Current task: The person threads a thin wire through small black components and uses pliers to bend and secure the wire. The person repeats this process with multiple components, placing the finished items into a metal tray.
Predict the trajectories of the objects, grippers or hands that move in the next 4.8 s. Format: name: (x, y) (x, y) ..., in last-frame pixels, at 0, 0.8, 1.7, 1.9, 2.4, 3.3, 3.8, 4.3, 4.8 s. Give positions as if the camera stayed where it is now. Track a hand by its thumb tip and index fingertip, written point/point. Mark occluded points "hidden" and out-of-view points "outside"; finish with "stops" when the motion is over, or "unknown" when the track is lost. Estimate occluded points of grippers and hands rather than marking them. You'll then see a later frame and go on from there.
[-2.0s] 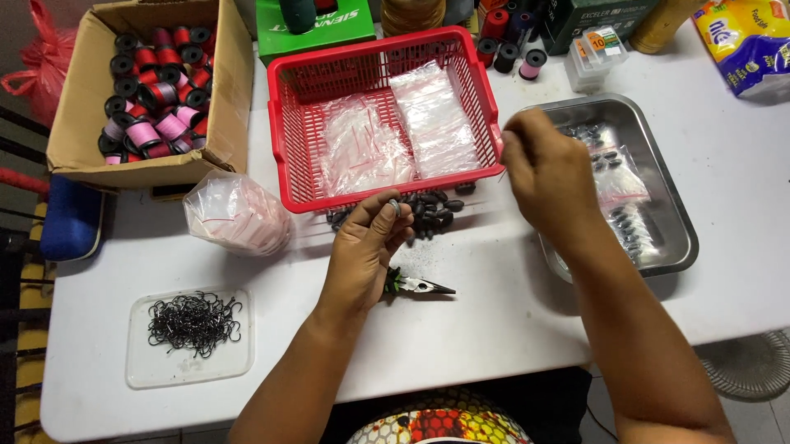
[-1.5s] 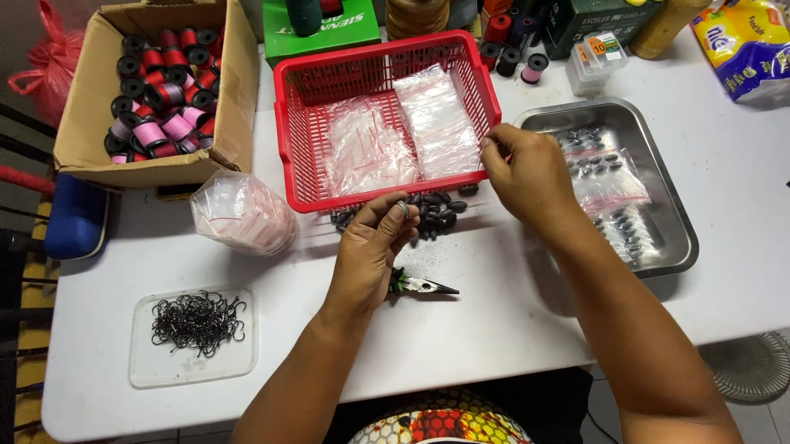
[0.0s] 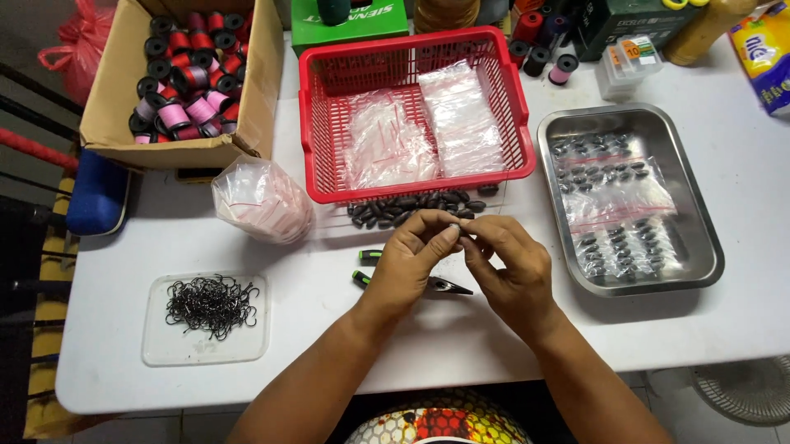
black oval sinker weight: (462, 229) (517, 242) (510, 250) (509, 250) (501, 249) (473, 243) (469, 249) (425, 263) hidden
green and black needle-nose pliers: (430, 282) (424, 281) (411, 253) (413, 250) (415, 244) (415, 244) (410, 258) (401, 259) (395, 253)
left hand: (455, 228)/(457, 218) (409, 293)/(408, 260) (395, 263)/(401, 235) (395, 262)/(401, 235) (455, 270)/(460, 235) (479, 285)/(471, 237) (402, 247)/(404, 234) stops
right hand: (466, 240)/(461, 222) (519, 248)/(520, 234) (507, 257)/(508, 242) (509, 259)/(507, 244) (507, 254)/(496, 243) (479, 245)/(468, 238) (469, 254)/(467, 241) (433, 263)/(423, 256) (411, 249)/(406, 250)

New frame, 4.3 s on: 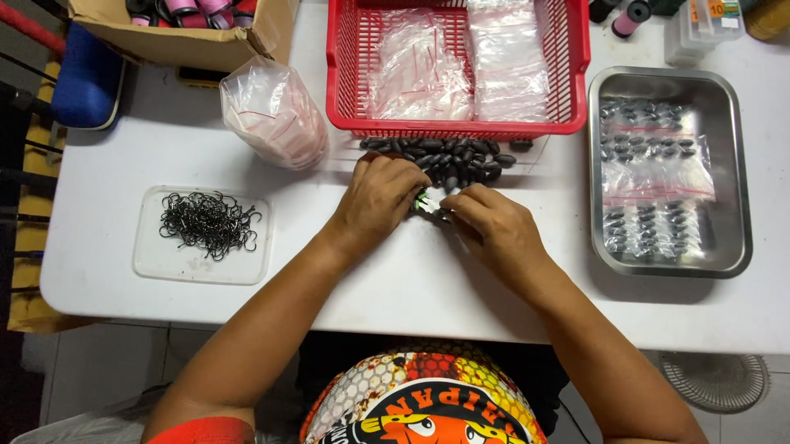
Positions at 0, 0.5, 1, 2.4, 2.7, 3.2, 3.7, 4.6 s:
black oval sinker weight: (446, 212) hidden hidden hidden hidden hidden (502, 178) (489, 185)
left hand: (422, 188)/(425, 183) (423, 187)/(424, 184) (423, 187)/(424, 184) (421, 187)/(423, 183) (421, 187)/(424, 182) (419, 184)/(423, 182) (443, 190)/(456, 165) (471, 207)/(488, 180)
right hand: (453, 214)/(445, 205) (434, 195)/(428, 196) (448, 213)/(439, 211) (440, 208)/(436, 206) (440, 208)/(438, 206) (426, 193)/(424, 186) (505, 188)/(501, 172) (494, 190)/(488, 178)

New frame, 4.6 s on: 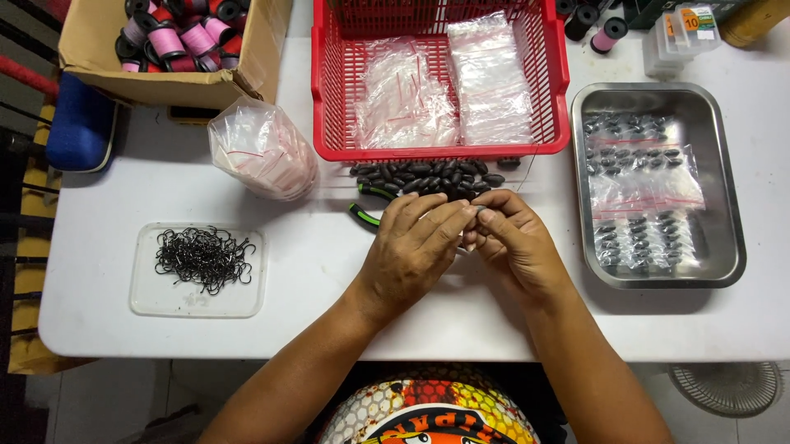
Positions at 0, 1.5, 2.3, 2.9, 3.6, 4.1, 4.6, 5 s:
black oval sinker weight: (478, 211) (482, 197) hidden hidden hidden (466, 200) (501, 197) (496, 202)
green and black needle-nose pliers: (380, 217) (380, 217) (407, 221) (407, 221) (405, 222) (415, 225) (377, 212) (377, 212)
left hand: (461, 235)/(475, 209) (424, 198)/(420, 198) (415, 191)/(414, 171) (413, 192)/(414, 175) (415, 193)/(414, 178) (415, 193)/(415, 177) (479, 232)/(484, 194) (483, 240)/(492, 194)
right hand: (483, 215)/(477, 203) (484, 204)/(484, 189) (428, 218)/(425, 222) (431, 225)/(429, 229) (428, 223)/(429, 230) (472, 205)/(463, 194) (506, 201)/(498, 190) (502, 202)/(494, 194)

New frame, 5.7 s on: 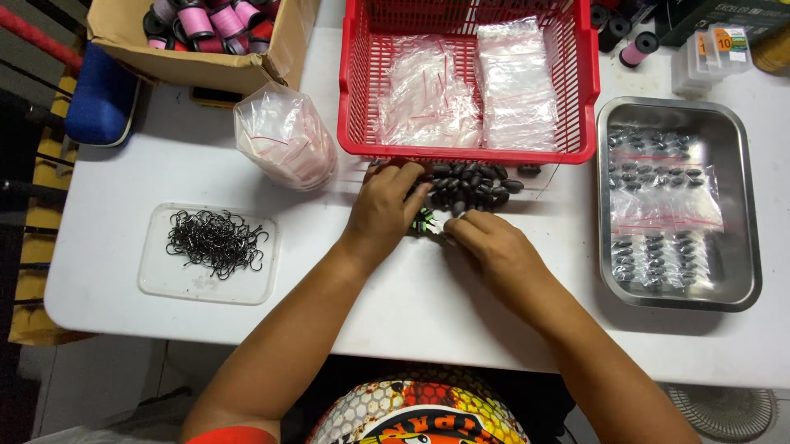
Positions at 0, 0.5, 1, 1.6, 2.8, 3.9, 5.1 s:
green and black needle-nose pliers: (425, 222) (421, 222) (425, 222) (424, 222) (422, 223) (392, 209) (427, 222)
left hand: (430, 187)/(426, 171) (431, 194)/(430, 179) (432, 194)/(431, 178) (432, 194)/(429, 178) (433, 195)/(430, 179) (472, 228)/(485, 203) (429, 195)/(428, 184)
right hand: (459, 236)/(447, 232) (448, 227)/(437, 226) (460, 236)/(448, 238) (450, 234)/(446, 236) (441, 225)/(440, 227) (498, 210)/(490, 198) (456, 239)/(446, 235)

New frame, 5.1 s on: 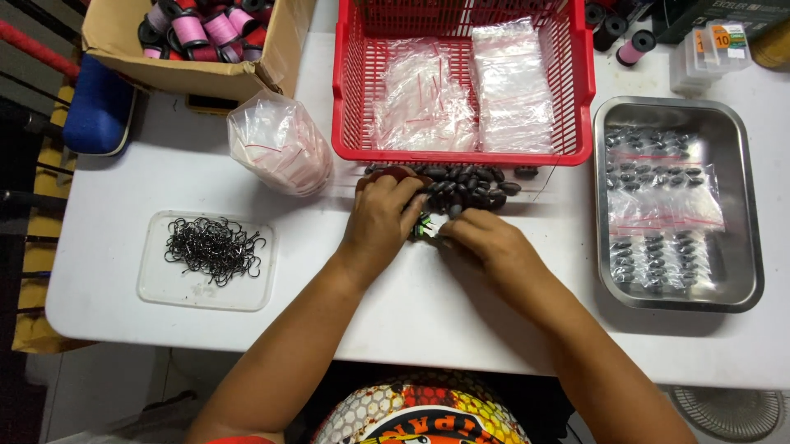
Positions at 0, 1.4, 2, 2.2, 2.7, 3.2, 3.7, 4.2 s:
black oval sinker weight: hidden hidden (483, 203) (485, 204) (480, 204) (481, 204) (456, 212) hidden
green and black needle-nose pliers: (422, 226) (430, 229) (388, 214) (388, 214) (388, 214) (388, 214) (427, 227) (422, 226)
left hand: (424, 198)/(423, 186) (428, 199)/(425, 185) (466, 228)/(478, 201) (466, 230)/(478, 202) (467, 231)/(478, 201) (467, 233)/(477, 201) (421, 195)/(418, 182) (429, 198)/(424, 188)
right hand: (452, 241)/(441, 237) (461, 232)/(447, 221) (489, 206)/(482, 197) (489, 205)/(485, 197) (485, 208)/(480, 197) (486, 207)/(479, 193) (457, 221)/(453, 206) (448, 239)/(443, 242)

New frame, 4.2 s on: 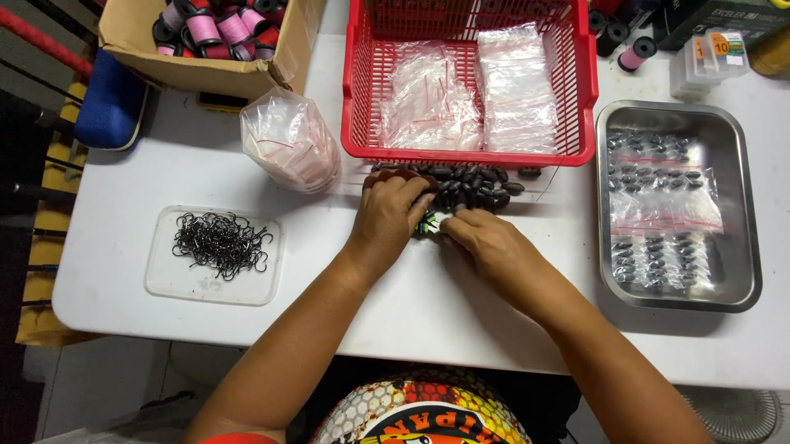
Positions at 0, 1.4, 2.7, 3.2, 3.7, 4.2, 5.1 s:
black oval sinker weight: hidden hidden (509, 215) (482, 216) hidden hidden hidden
green and black needle-nose pliers: (428, 223) (427, 224) (402, 211) (402, 211) (430, 224) stops
left hand: (435, 196)/(430, 187) (434, 198)/(429, 188) (487, 237)/(505, 213) (439, 204)/(454, 183) (434, 198)/(433, 185) stops
right hand: (453, 236)/(449, 240) (443, 230)/(442, 234) (513, 210)/(498, 210) (489, 220)/(482, 206) (454, 240)/(441, 231) (446, 231)/(442, 231) (449, 234)/(439, 230)

